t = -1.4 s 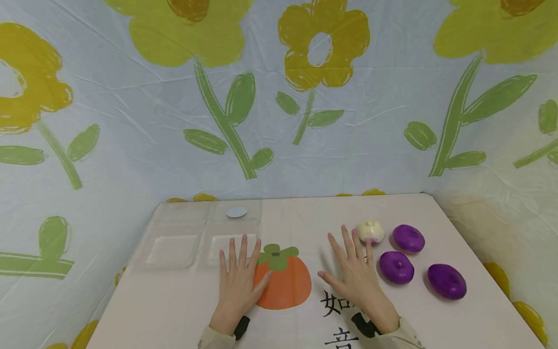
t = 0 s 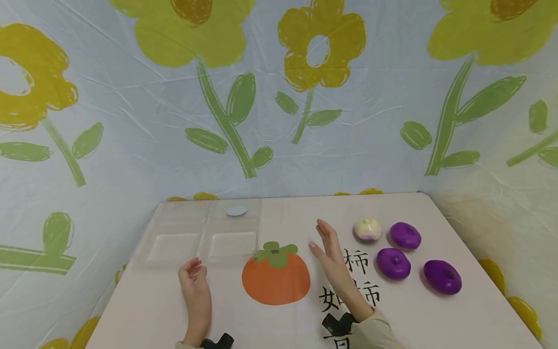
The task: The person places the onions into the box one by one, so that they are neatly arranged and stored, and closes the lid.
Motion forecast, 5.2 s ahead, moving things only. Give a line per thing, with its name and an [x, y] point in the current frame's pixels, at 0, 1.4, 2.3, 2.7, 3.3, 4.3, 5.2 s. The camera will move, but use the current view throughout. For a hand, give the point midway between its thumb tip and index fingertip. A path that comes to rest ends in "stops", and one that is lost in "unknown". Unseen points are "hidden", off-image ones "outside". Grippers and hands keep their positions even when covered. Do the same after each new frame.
clear plastic clamshell box with label: [233, 234] [235, 233] [246, 234] [249, 234] [253, 235] [273, 235] [284, 235]
left hand: [199, 264] [208, 250] [223, 251] [226, 251] [232, 252] [254, 252] [265, 254]
right hand: [317, 232] [259, 246] [272, 248] [275, 248] [279, 249] [300, 249] [313, 250]

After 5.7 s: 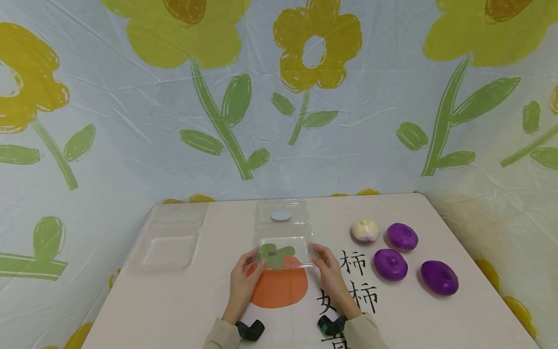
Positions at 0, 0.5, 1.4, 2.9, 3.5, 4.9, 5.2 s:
white onion: [364, 230] [364, 230] [364, 230] [363, 230] [359, 231] [351, 232] [351, 229]
right hand: [313, 252] [315, 252] [331, 239] [369, 228] [363, 232] [356, 233] [357, 231]

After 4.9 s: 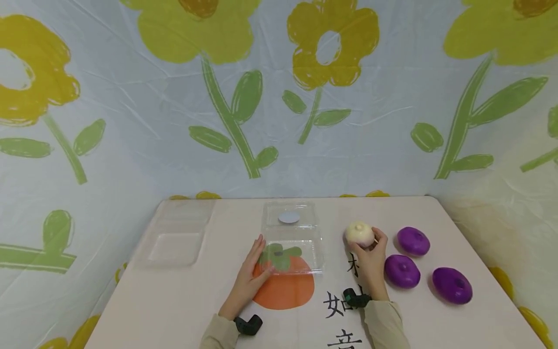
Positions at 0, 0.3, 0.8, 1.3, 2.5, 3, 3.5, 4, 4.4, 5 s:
white onion: [360, 235] [360, 232] [359, 226] [349, 214] [284, 233] [279, 246] stops
right hand: [365, 236] [366, 234] [365, 228] [355, 217] [286, 236] [281, 250] [281, 252] [285, 247] [314, 235] [397, 238]

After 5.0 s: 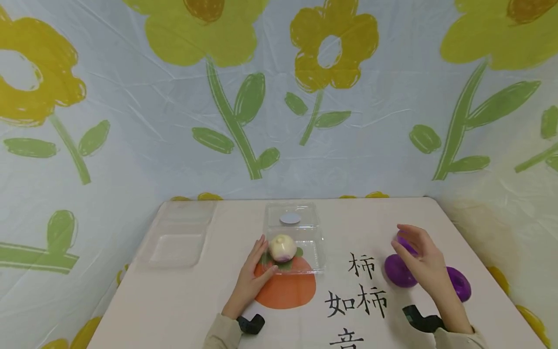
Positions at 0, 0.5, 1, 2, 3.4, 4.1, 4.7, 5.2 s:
purple onion: [400, 271] [400, 271] [401, 271] [398, 268] [370, 230] [332, 234] [313, 245] [309, 250]
right hand: [398, 237] [409, 257] [402, 268] [400, 263] [370, 228] [332, 234] [312, 246] [310, 249]

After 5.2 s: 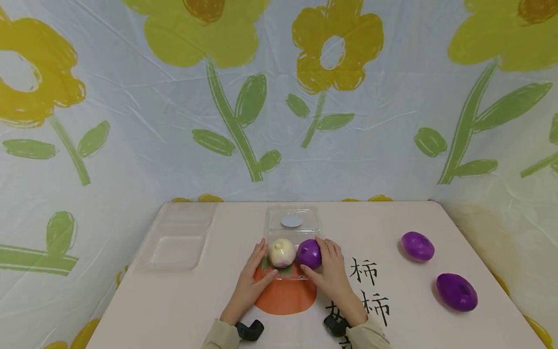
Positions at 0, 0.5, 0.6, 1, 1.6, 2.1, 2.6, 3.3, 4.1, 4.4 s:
right hand: [311, 253] [309, 255] [310, 254] [314, 252] [325, 244] [330, 240] [328, 235] stops

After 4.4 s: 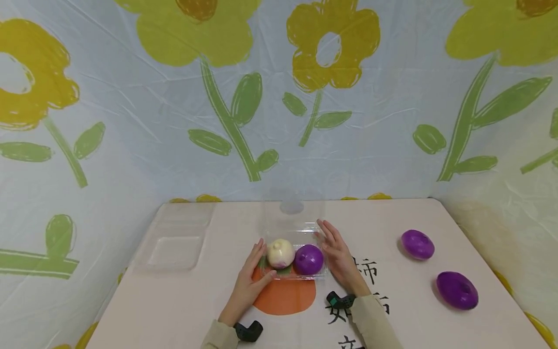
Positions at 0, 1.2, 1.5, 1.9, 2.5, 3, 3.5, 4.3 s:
clear plastic clamshell box with label: [292, 241] [293, 253] stops
left hand: [272, 259] [269, 261] [270, 264] [267, 263] [264, 264] [264, 270] [271, 276] [276, 278]
right hand: [325, 234] [324, 246] [325, 249] [327, 249] [329, 252] [330, 264] [324, 275] [321, 280]

